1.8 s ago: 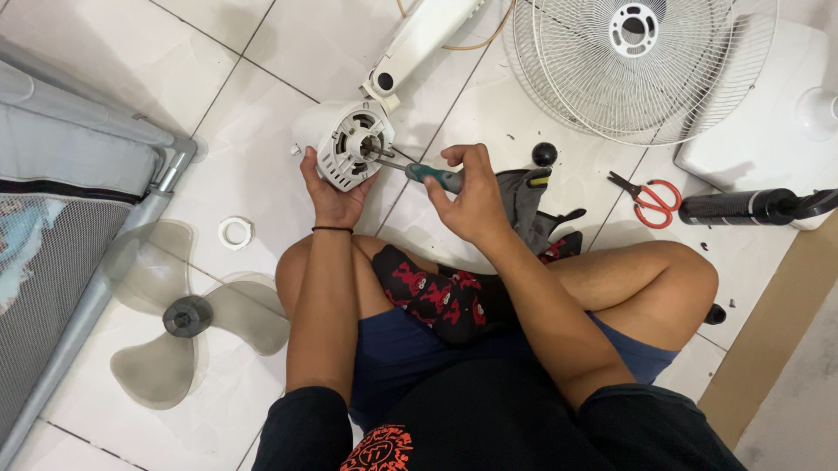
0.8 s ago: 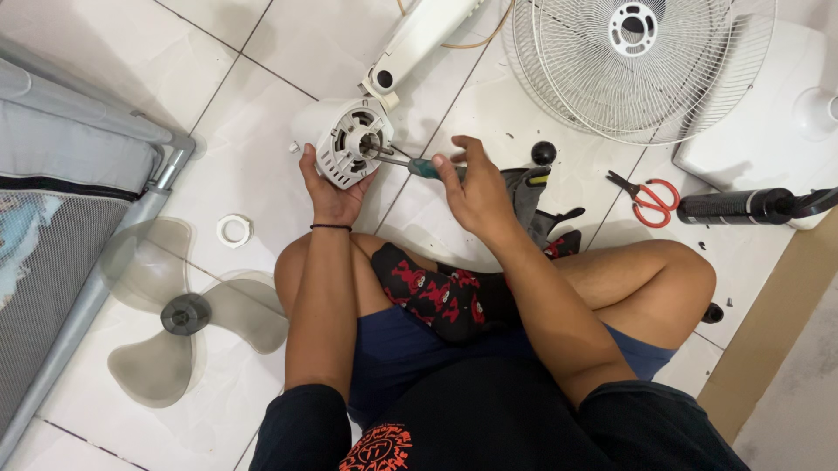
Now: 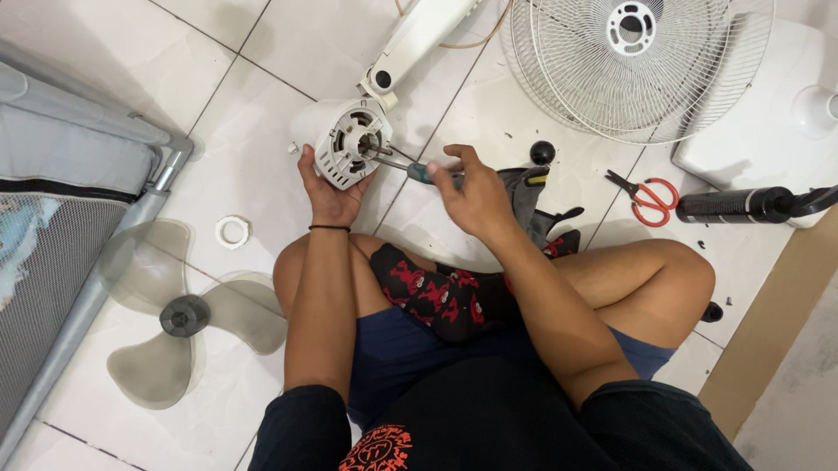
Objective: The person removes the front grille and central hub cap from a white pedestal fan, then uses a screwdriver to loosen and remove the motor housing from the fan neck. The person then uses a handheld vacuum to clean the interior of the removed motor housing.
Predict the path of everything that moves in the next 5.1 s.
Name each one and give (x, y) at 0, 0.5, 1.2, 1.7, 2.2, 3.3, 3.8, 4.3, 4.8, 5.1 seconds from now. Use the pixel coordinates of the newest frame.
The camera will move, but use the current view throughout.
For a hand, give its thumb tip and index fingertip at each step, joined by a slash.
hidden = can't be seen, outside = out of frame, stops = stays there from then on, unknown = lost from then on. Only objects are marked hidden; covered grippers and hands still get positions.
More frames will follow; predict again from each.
teal-handled screwdriver: (420, 171) (423, 169) (437, 172) (495, 186) (499, 193) (525, 186) (528, 187) (509, 188) (465, 145) (372, 163)
white fan motor housing with neck: (331, 127) (331, 126) (331, 127) (331, 127) (331, 127) (328, 127) (329, 126) (331, 125) (295, 113) (281, 111)
white slotted motor cover plate: (352, 143) (352, 142) (353, 144) (353, 144) (352, 144) (352, 144) (351, 142) (347, 140) (310, 134) (287, 133)
left hand: (302, 148)/(348, 134) (301, 149)/(347, 134) (300, 149)/(346, 132) (300, 149)/(346, 133) (300, 148)/(346, 131) (300, 149)/(345, 134) (298, 149)/(344, 133) (287, 150)/(335, 130) (283, 149)/(285, 149) (263, 155)/(272, 163)
right hand: (431, 167)/(444, 151) (426, 184)/(440, 160) (449, 188)/(455, 170) (501, 198)/(512, 184) (508, 206)/(521, 192) (450, 171)/(453, 165) (463, 163)/(466, 158) (521, 207)/(535, 192) (474, 166)/(478, 145) (376, 184)/(383, 158)

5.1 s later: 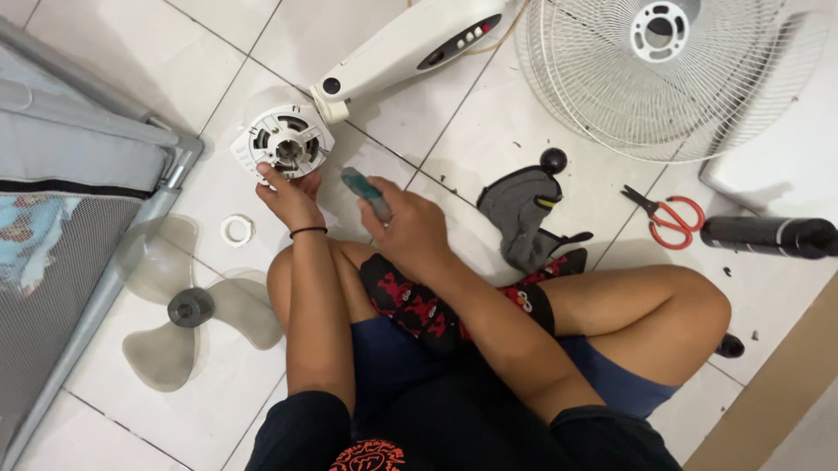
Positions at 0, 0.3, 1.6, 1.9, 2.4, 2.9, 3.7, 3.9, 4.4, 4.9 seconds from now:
teal-handled screwdriver: (356, 183) (342, 176) (342, 157) (339, 153) (324, 163) (322, 159) (327, 159) (337, 157) stops
white fan motor housing with neck: (279, 120) (274, 123) (294, 117) (296, 118) stops
white slotted motor cover plate: (284, 143) (280, 142) (314, 139) (317, 137) stops
left hand: (259, 166)/(271, 171) (254, 164)/(269, 169) (305, 151)/(295, 159) (311, 153)/(300, 161) stops
right hand: (361, 205)/(368, 177) (347, 199)/(355, 171) (353, 149)/(341, 168) (352, 162)/(353, 175) (319, 175)/(332, 153) (333, 184)/(331, 164) (348, 185)/(332, 162) (341, 169)/(375, 166) (331, 188)/(361, 153) (356, 186)/(345, 161)

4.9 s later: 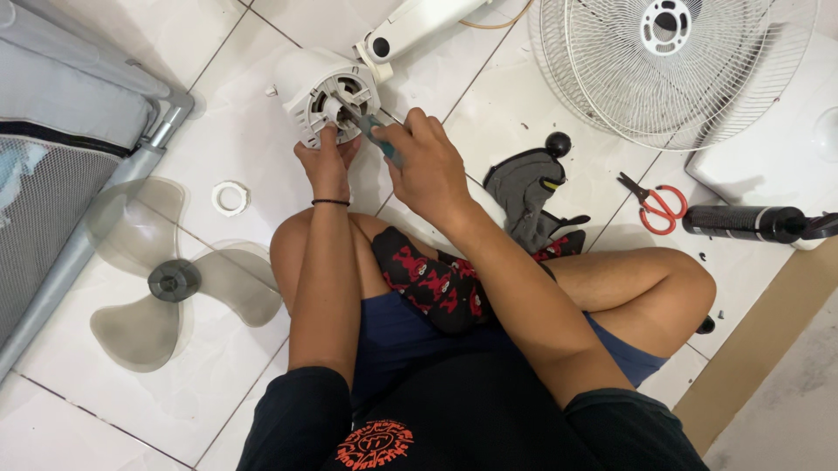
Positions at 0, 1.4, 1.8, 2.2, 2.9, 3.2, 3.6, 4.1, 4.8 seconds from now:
right hand: (387, 157)/(378, 130) (368, 148)/(399, 122) (380, 152)/(390, 131) (371, 142)/(409, 157) (368, 144)/(405, 165) (394, 158)/(386, 125) (381, 144)/(394, 117) (385, 137)/(412, 110) (377, 144)/(405, 155)

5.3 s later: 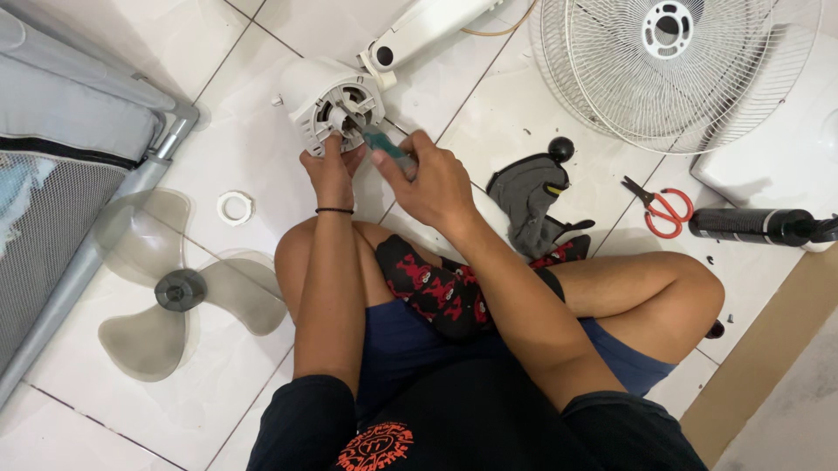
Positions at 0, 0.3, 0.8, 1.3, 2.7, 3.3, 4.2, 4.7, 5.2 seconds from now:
right hand: (378, 158)/(404, 157) (387, 149)/(411, 170) (376, 157)/(401, 129) (374, 171)/(394, 129) (380, 149)/(397, 125) (397, 155)/(407, 147) (394, 142)/(409, 133) (374, 145)/(386, 114) (401, 170)/(393, 146)

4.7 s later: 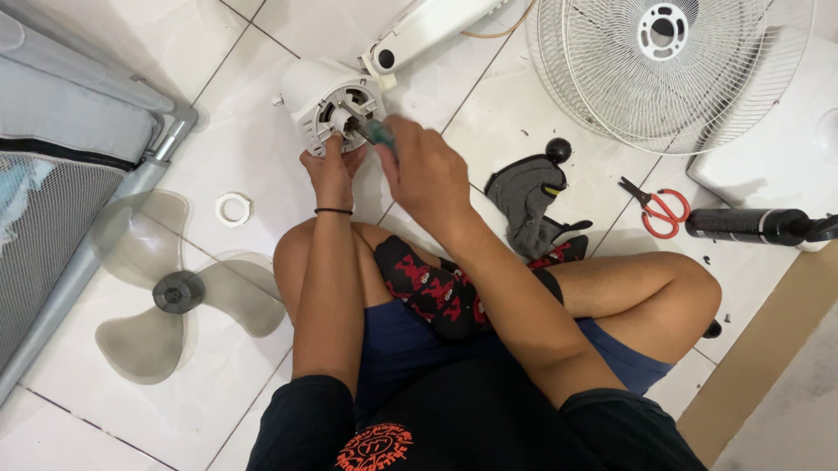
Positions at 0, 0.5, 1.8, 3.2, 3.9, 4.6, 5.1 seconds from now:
teal-handled screwdriver: (378, 132) (378, 138) (485, 205) (455, 201) stops
white fan motor housing with neck: (322, 93) (321, 93) (329, 102) (331, 109) (336, 111) (330, 117) (338, 130)
white slotted motor cover plate: (343, 115) (341, 115) (350, 130) (354, 141) (355, 141) (352, 148) (354, 156)
left hand: (336, 132)/(324, 137) (335, 132)/(325, 134) (340, 143)/(339, 136) (348, 158)/(346, 144) (347, 159)/(349, 145) (356, 161)/(354, 161) (360, 172)/(354, 168)
right hand: (375, 143)/(387, 112) (401, 168)/(394, 144) (497, 216)/(508, 209) (459, 179)/(457, 175) (452, 175)/(454, 170) (468, 181)/(468, 181) (760, 290)/(771, 283)

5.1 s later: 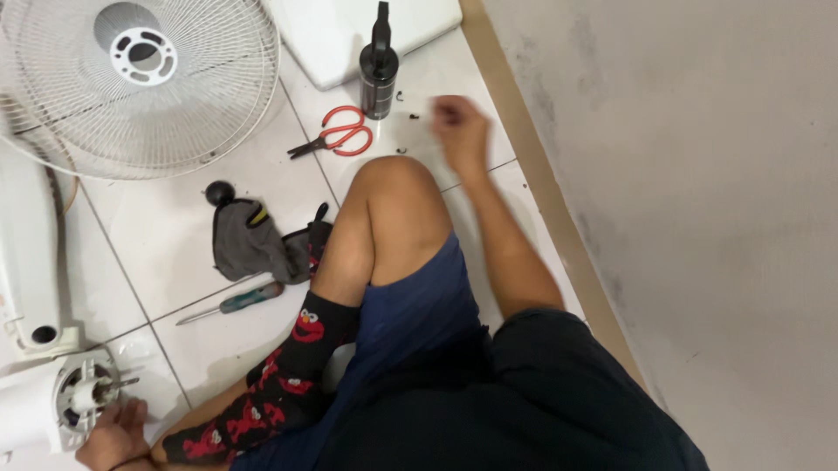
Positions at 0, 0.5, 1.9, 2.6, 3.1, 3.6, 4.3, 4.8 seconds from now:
white fan motor housing with neck: (37, 406) (42, 413) outside outside outside outside outside outside
white slotted motor cover plate: (86, 395) (86, 403) (0, 422) (37, 388) (40, 387) (42, 389) (37, 395) (32, 399)
left hand: (110, 397)/(106, 396) (115, 401)/(97, 401) outside/(7, 410) outside/(21, 392) outside/(28, 396) outside/(33, 397) outside/(42, 391) outside/(32, 389)
right hand: (439, 116)/(437, 105) (489, 139)/(487, 134) (19, 436)/outside (43, 368)/outside (32, 367)/outside (36, 379)/outside (56, 416)/(23, 432) (57, 397)/outside

